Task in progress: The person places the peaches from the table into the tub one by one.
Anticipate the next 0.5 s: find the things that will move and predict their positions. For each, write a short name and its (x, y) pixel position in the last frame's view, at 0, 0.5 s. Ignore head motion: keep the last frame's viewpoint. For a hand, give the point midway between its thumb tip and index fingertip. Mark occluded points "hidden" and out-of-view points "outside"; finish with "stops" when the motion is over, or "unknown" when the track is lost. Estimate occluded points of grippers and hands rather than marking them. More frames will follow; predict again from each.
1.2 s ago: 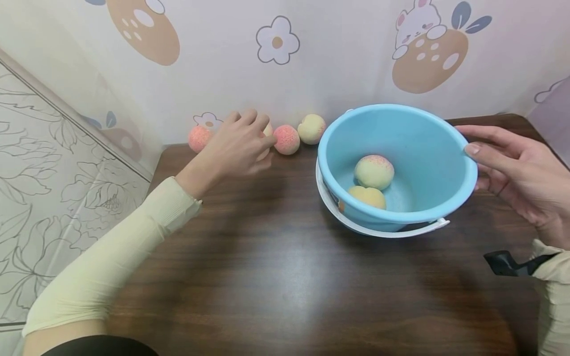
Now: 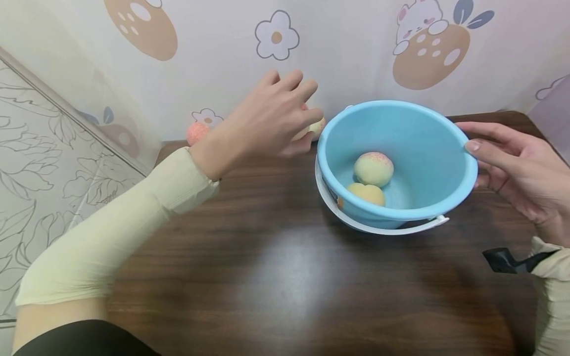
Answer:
left hand: (313, 123) (347, 120)

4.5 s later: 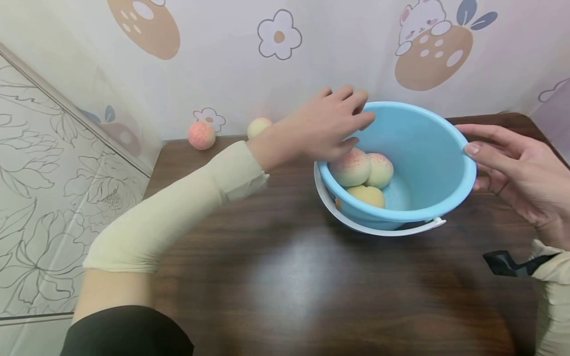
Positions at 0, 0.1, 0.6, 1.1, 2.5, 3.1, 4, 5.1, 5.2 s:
pale yellow peach: (314, 124) (314, 124) (314, 124) (314, 124) (314, 124) hidden hidden (302, 125) (300, 126)
left hand: (366, 132) (363, 128) (338, 114) (304, 109) (334, 120) (343, 129) (339, 130) (321, 130) (319, 130)

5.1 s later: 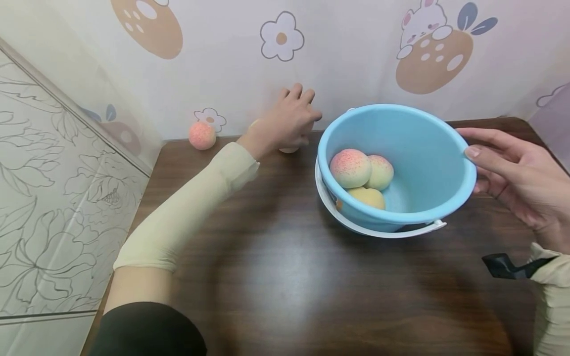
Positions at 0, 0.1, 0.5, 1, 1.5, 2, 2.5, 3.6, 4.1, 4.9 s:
pale yellow peach: (304, 125) (302, 126) (296, 127) (294, 126) (295, 125) (299, 122) (314, 120) (358, 141) (372, 154) (385, 167)
left hand: (321, 131) (320, 131) (308, 127) (310, 128) (313, 124) (316, 122) (329, 123) (373, 140) (386, 150) (403, 164)

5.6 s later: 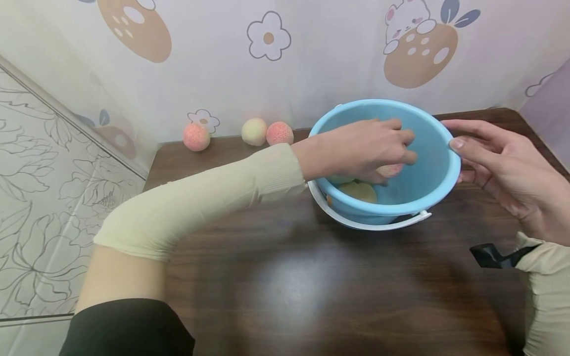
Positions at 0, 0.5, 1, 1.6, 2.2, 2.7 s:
pale yellow peach: (388, 167) (392, 179) stops
left hand: (409, 174) (412, 186) (413, 185) (414, 180) (405, 166) unknown

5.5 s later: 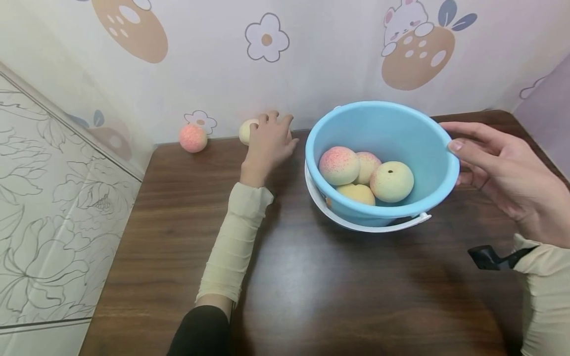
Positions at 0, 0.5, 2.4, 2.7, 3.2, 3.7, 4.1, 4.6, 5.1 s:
pink speckled peach: hidden hidden (277, 137) (278, 134) (278, 132) (277, 130) (276, 128) (283, 120) (293, 116)
left hand: (303, 129) (302, 137) (296, 141) (295, 140) (293, 138) (291, 132) (290, 127) (297, 122) (308, 121)

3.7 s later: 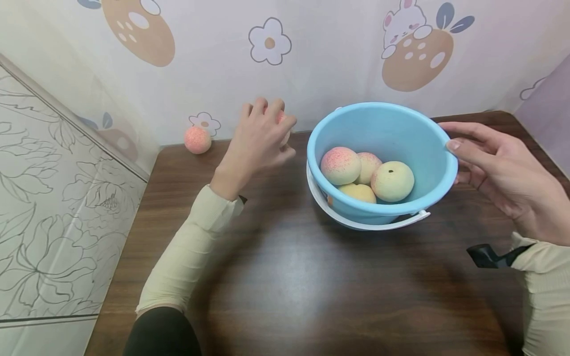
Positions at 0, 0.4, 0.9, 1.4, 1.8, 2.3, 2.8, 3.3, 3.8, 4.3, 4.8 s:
pink speckled peach: (280, 131) (279, 129) (286, 121) (295, 117) (303, 112) (317, 113) (335, 123) (348, 134) (363, 153) (370, 175) (370, 185)
left hand: (293, 132) (292, 128) (299, 123) (309, 122) (316, 118) (333, 120) (349, 129) (361, 138) (381, 161) (391, 182) (389, 191)

